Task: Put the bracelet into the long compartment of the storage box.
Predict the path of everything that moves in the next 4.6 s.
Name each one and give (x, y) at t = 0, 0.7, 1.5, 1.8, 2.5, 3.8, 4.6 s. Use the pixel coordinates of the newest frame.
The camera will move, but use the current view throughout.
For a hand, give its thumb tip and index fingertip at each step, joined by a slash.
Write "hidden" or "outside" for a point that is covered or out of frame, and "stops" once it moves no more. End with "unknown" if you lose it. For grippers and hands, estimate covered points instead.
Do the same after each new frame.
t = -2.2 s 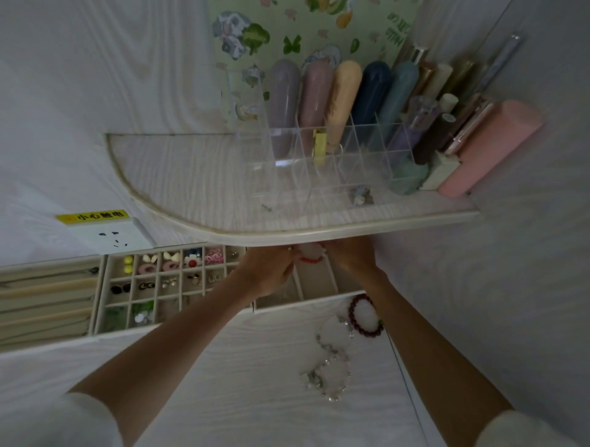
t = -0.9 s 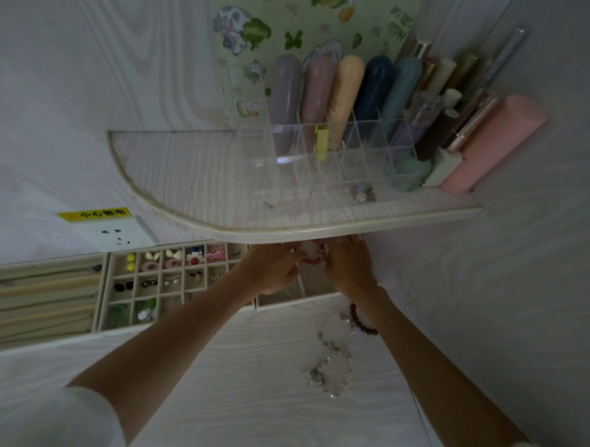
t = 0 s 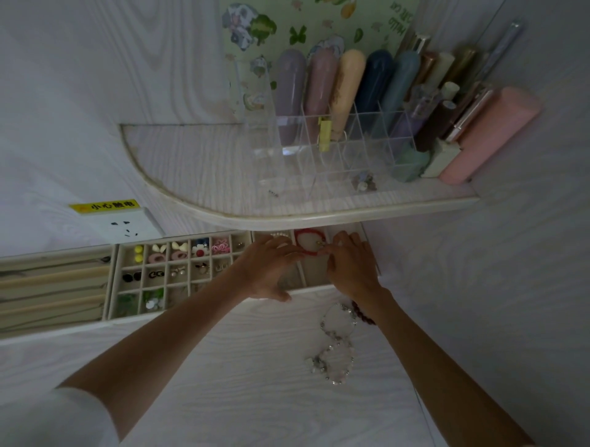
dark red beaded bracelet: (364, 312) (364, 312) (370, 299) (362, 298) (322, 269) stops
left hand: (293, 299)/(308, 250) (308, 274)/(318, 253) (348, 311)/(367, 292) (356, 293)/(353, 287) (309, 260)/(311, 253) (307, 281)/(309, 281) (299, 282)/(306, 271)
right hand: (334, 257)/(319, 248) (360, 254)/(348, 237) (371, 349)/(377, 321) (375, 277)/(377, 269) (341, 267)/(338, 268) (334, 271)/(324, 251) (344, 289)/(339, 284)

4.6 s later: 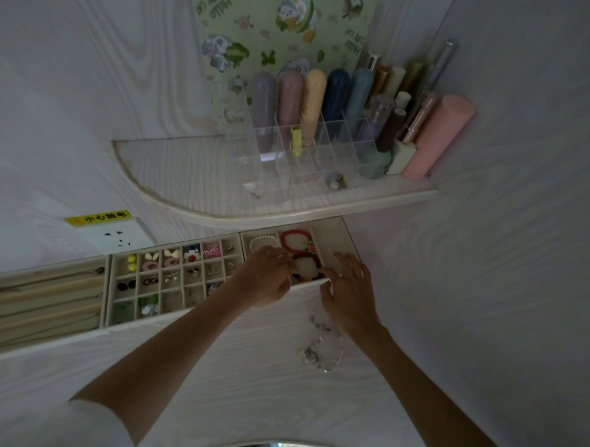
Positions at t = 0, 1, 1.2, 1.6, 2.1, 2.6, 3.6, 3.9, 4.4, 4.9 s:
thin silver bracelet: (324, 323) (324, 323) (324, 323) (332, 321) (336, 286) (333, 229) (330, 237) (328, 236) (334, 232) (334, 232)
left hand: (288, 279)/(294, 269) (294, 285)/(305, 271) (300, 292)/(311, 290) (317, 324)/(324, 318) (329, 276)/(328, 275) (319, 232)/(322, 235) (307, 255)/(314, 255) (311, 252)/(310, 257) (308, 255)/(317, 245) (317, 245)/(324, 232)
right hand: (330, 283)/(326, 279) (326, 277)/(319, 265) (341, 298)/(329, 286) (340, 347)/(337, 342) (346, 280)/(344, 282) (345, 231)/(343, 232) (338, 268)/(330, 248) (331, 249)/(329, 227) (338, 270)/(335, 248) (330, 256)/(331, 248)

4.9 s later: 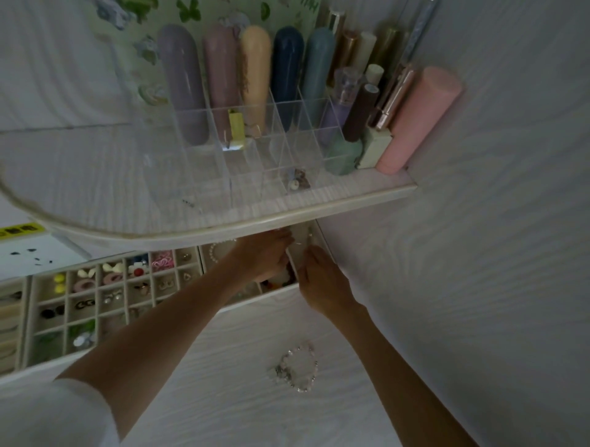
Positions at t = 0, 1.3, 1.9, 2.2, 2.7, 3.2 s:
silver charm bracelet with pale beads: (297, 368) (319, 267) (309, 257) (306, 262) (309, 259) (308, 264)
left hand: (285, 247)/(293, 232) (305, 262)/(310, 260) (301, 248)/(306, 247) (292, 242)/(296, 239) (288, 263)/(288, 258) (306, 266)/(298, 266)
right hand: (300, 259)/(302, 249) (335, 266)/(329, 261) (320, 276)/(318, 270) (326, 292)/(316, 266) (319, 311)/(312, 288) (316, 312)/(312, 286)

